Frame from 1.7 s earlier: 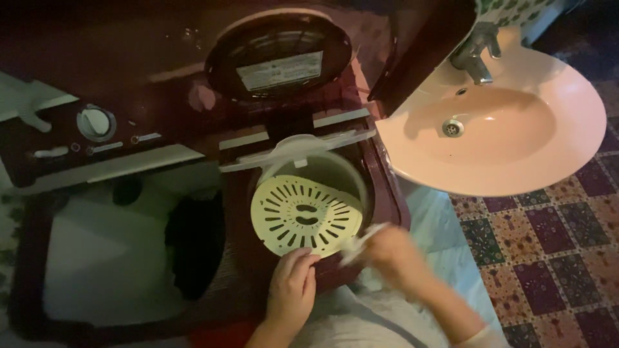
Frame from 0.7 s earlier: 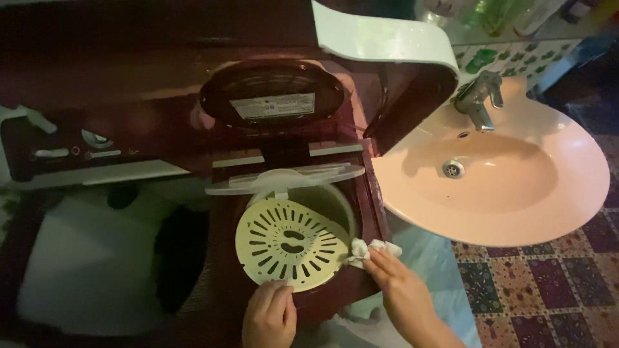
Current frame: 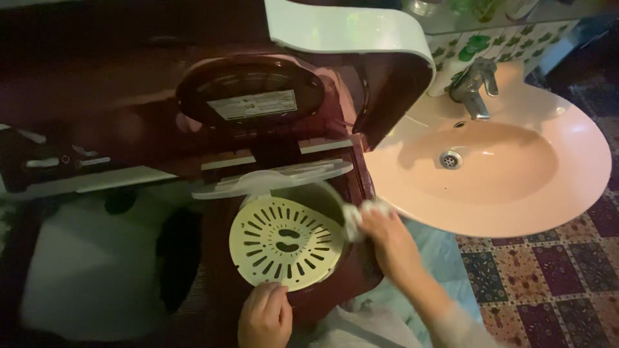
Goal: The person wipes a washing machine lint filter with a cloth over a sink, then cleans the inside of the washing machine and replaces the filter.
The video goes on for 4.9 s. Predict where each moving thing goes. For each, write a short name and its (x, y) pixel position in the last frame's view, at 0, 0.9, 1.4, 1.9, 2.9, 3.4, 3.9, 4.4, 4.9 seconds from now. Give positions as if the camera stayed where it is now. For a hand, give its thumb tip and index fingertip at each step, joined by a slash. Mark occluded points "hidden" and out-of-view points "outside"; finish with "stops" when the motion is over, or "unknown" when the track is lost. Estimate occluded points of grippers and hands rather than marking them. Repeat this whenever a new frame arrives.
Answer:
white cloth: (360, 217) (343, 171) (364, 193) (376, 255) (323, 285) (218, 258) (264, 293) (294, 311) (325, 319)
left hand: (282, 294)/(282, 287) (304, 280)/(306, 269) (359, 204)/(357, 207) (359, 277)/(362, 274) (305, 314)/(310, 301) (194, 283)/(201, 281) outside/(177, 334) (195, 330)/(195, 317) (217, 313)/(212, 311)
right hand: (374, 234)/(361, 221) (360, 185)/(349, 175) (370, 208)/(368, 196) (381, 279)/(371, 264) (328, 316)/(314, 300) (218, 285)/(209, 282) (286, 309)/(281, 291) (305, 319)/(294, 298) (339, 323)/(327, 308)

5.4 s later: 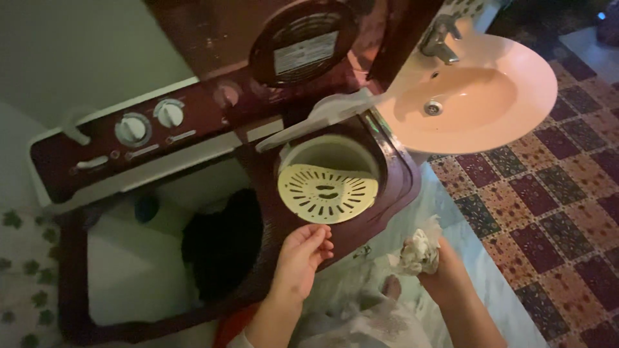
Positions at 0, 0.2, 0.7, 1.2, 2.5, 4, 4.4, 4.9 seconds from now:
white cloth: (419, 251) (446, 242) (555, 199) (611, 167) (550, 109) (545, 106) stops
left hand: (319, 231)/(325, 231) (355, 217)/(363, 217) (468, 157)/(476, 155) (494, 109)/(496, 110) (461, 116)/(460, 118) (460, 127)/(468, 124) (473, 99)/(477, 99) (474, 104)/(458, 105)
right hand: (422, 245)/(415, 236) (457, 228)/(444, 228) (577, 187)/(554, 187) outside/(612, 156) (557, 97)/(544, 104) (550, 95)/(540, 102) stops

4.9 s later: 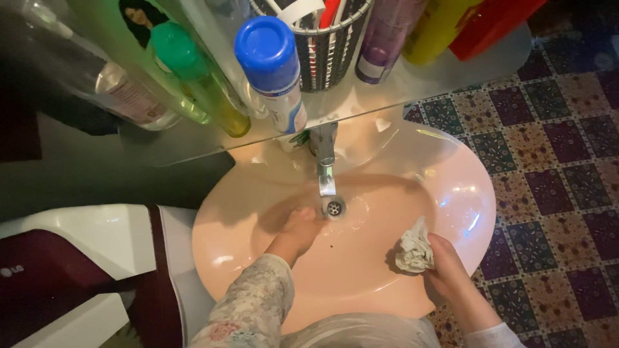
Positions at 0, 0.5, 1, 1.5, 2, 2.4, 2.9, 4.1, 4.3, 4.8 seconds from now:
white cloth: (414, 248) (401, 244) (404, 238) (360, 214) (331, 210) (327, 208) (324, 218) (310, 221) (326, 218) (326, 221)
left hand: (326, 227)/(318, 212) (307, 243)/(330, 241) (313, 213)/(315, 212) (321, 197)/(326, 195) (332, 199)/(335, 197) (324, 197)/(328, 193) (303, 211)/(306, 207) (293, 211)/(305, 210) (314, 201)/(328, 200) (323, 195)/(329, 203)
right hand: (424, 234)/(412, 238) (409, 229)/(398, 234) (415, 224)/(403, 229) (370, 198)/(357, 206) (339, 203)/(337, 202) (325, 192)/(317, 198) (322, 196)/(317, 205) (325, 190)/(313, 197) (345, 180)/(330, 183) (344, 183)/(319, 152)

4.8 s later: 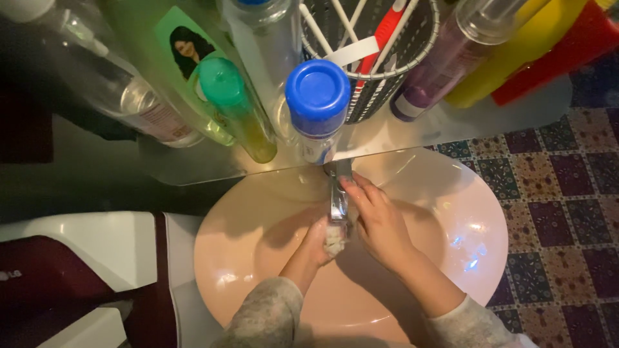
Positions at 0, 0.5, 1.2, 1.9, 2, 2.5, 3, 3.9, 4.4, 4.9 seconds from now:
white cloth: (334, 240) (331, 269) (350, 262) (349, 252) (349, 251) (349, 244) (336, 251) (349, 236) (334, 283) (368, 305)
left hand: (333, 212)/(338, 222) (324, 237)/(329, 261) (324, 229)/(351, 229) (324, 232)/(344, 238) (322, 231)/(343, 238) (350, 254)/(341, 230) (351, 270)/(350, 258) (283, 234)/(277, 240) (319, 271)/(311, 259) (349, 311)/(333, 248)
right hand: (365, 214)/(344, 180) (351, 241)/(334, 242) (356, 240)/(349, 239) (354, 231)/(359, 250) (354, 232)/(361, 251) (372, 222)/(353, 230) (355, 268)/(340, 236) (433, 228)/(431, 239) (370, 302)/(376, 284) (393, 331)/(392, 316)

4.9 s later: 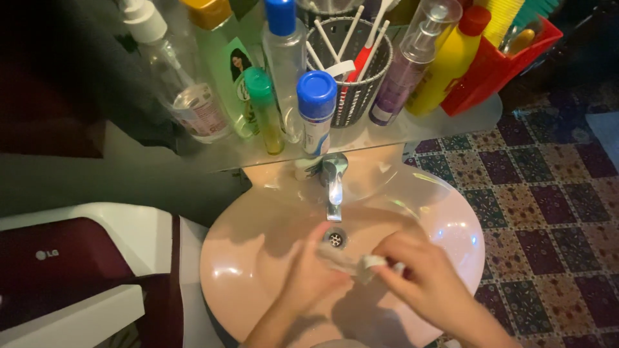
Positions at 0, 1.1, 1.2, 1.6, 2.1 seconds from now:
white cloth: (358, 264) (340, 242) (340, 239) (358, 249) (338, 251)
left hand: (344, 279)/(327, 231) (320, 248)/(322, 239) (306, 246)/(305, 233) (367, 277)/(352, 225) (338, 260)/(345, 258)
right hand: (375, 267)/(374, 259) (360, 262)/(352, 249) (371, 254)/(363, 237) (367, 250)/(357, 227) (384, 262)/(366, 240)

